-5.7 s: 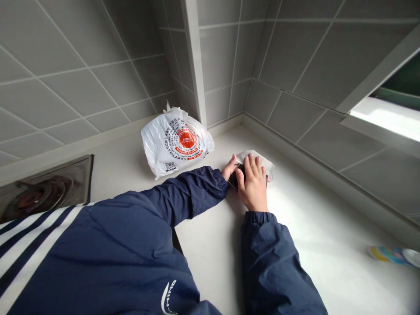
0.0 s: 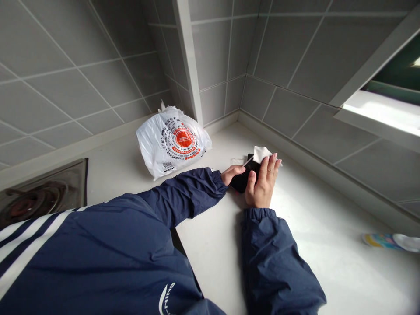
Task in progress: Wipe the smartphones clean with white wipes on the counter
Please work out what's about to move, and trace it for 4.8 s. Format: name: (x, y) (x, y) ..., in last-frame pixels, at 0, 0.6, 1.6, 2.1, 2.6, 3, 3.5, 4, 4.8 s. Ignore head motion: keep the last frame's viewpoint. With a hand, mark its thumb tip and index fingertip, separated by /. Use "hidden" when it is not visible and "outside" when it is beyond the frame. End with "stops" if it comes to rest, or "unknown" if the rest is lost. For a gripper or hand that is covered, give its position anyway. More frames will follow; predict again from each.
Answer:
white wipe: (263, 155) (260, 155) (262, 155) (249, 155) (256, 148) (269, 150) (252, 162) (243, 171) (263, 171)
pale pink smartphone: hidden (247, 174) (238, 176) (250, 158) (249, 161) (248, 165) (243, 158) (246, 158) (242, 162)
right hand: (250, 173)/(267, 157) (258, 169)/(268, 152) (240, 164)/(238, 154) (230, 168)/(225, 166) (242, 166)/(241, 151) (260, 163)/(264, 151) (240, 182)/(246, 165) (238, 184)/(235, 172) (261, 177)/(261, 175)

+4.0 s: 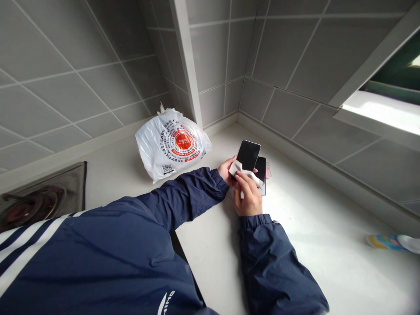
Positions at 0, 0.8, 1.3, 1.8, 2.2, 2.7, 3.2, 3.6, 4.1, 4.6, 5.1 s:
white wipe: (243, 172) (263, 172) (239, 174) (228, 172) (248, 164) (239, 167) (239, 167) (236, 170) (247, 165) (234, 175) (244, 173)
pale pink smartphone: (246, 159) (242, 164) (242, 170) (241, 176) (241, 180) (244, 176) (244, 178) (245, 171) (242, 178) (236, 165) (244, 167)
left hand: (236, 156)/(250, 169) (244, 161)/(250, 163) (237, 159)/(252, 164) unknown
right hand: (239, 186)/(235, 174) (261, 179)/(262, 177) (247, 182)/(243, 174) (223, 188)/(228, 169) (236, 181)/(250, 162) (233, 184)/(244, 164) (234, 184)/(244, 165) (227, 188)/(233, 168) (236, 184)/(246, 166) (224, 193)/(223, 178) (225, 188)/(234, 167)

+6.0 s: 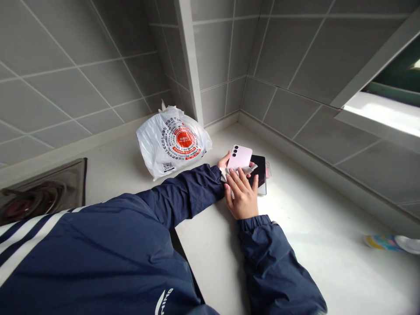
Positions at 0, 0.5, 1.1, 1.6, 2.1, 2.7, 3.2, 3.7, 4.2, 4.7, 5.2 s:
white wipe: (236, 172) (255, 161) (251, 162) (259, 160) (240, 169) (235, 173) (239, 172) (237, 177) (237, 181) (242, 178) (232, 180)
pale pink smartphone: (239, 163) (240, 179) (238, 184) (240, 171) (239, 161) (234, 161) (240, 162) (241, 162) (237, 163) (237, 162) (242, 162)
left hand: (231, 152)/(252, 162) (241, 162)/(260, 167) (245, 168)/(253, 179) (237, 157)/(257, 165) (230, 151)/(249, 157) (227, 151)/(246, 154) (232, 154)/(253, 160) (234, 154)/(254, 163) (230, 151)/(249, 157) (228, 149)/(251, 158) (235, 153)/(254, 166)
right hand: (228, 186)/(225, 174) (237, 180)/(257, 164) (252, 174)/(255, 160) (248, 176)/(258, 160) (233, 182)/(233, 170) (228, 188)/(223, 179) (229, 184)/(232, 169) (224, 187)/(227, 171) (232, 185)/(228, 180) (233, 184)/(234, 175) (230, 185)/(236, 173)

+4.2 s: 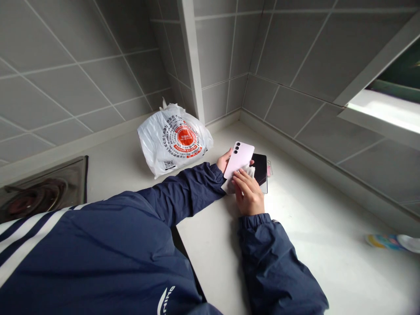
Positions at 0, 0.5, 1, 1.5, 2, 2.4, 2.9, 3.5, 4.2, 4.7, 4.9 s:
white wipe: (239, 179) (243, 176) (234, 178) (235, 179) (236, 176) (234, 176) (239, 178) (254, 181) (260, 183) stops
left hand: (231, 150)/(251, 156) (230, 148)/(253, 156) (236, 151)/(256, 165) (238, 151)/(253, 164) (240, 154)/(249, 160) (242, 154)/(247, 157) (243, 154)/(244, 144) (243, 154)/(238, 144) (240, 161)/(240, 151) (244, 174)/(243, 150) (251, 176)/(255, 157)
right hand: (233, 184)/(229, 178) (235, 182)/(236, 173) (231, 183)/(238, 171) (232, 183)/(239, 172) (233, 182)/(238, 170) (231, 182)/(239, 171) (240, 180)/(244, 168) (259, 177)/(257, 176) (268, 177)/(264, 176) (268, 176)/(265, 175) (272, 177)/(262, 178)

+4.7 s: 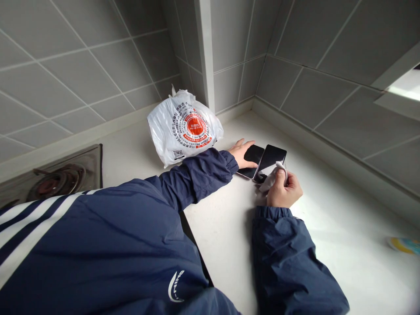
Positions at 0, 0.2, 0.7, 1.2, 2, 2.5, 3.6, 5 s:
white wipe: (272, 177) (272, 177) hidden hidden hidden (299, 171) (273, 172) (262, 164)
large black smartphone: (270, 164) (270, 163) (273, 165) (276, 168) (268, 171) (266, 173) (265, 174) hidden
left hand: (255, 167)/(255, 142) (262, 169)/(268, 149) (268, 178)/(280, 176) (261, 179)/(279, 172) (270, 166)/(277, 162) (262, 162)/(285, 172) (264, 164)/(280, 172) unknown
right hand: (282, 170)/(278, 169) (287, 170)/(275, 172) (271, 172)/(287, 172) (270, 171)/(280, 173) (277, 173)/(272, 178) (301, 175)/(307, 172) (263, 186)/(265, 175) (249, 182)/(246, 170)

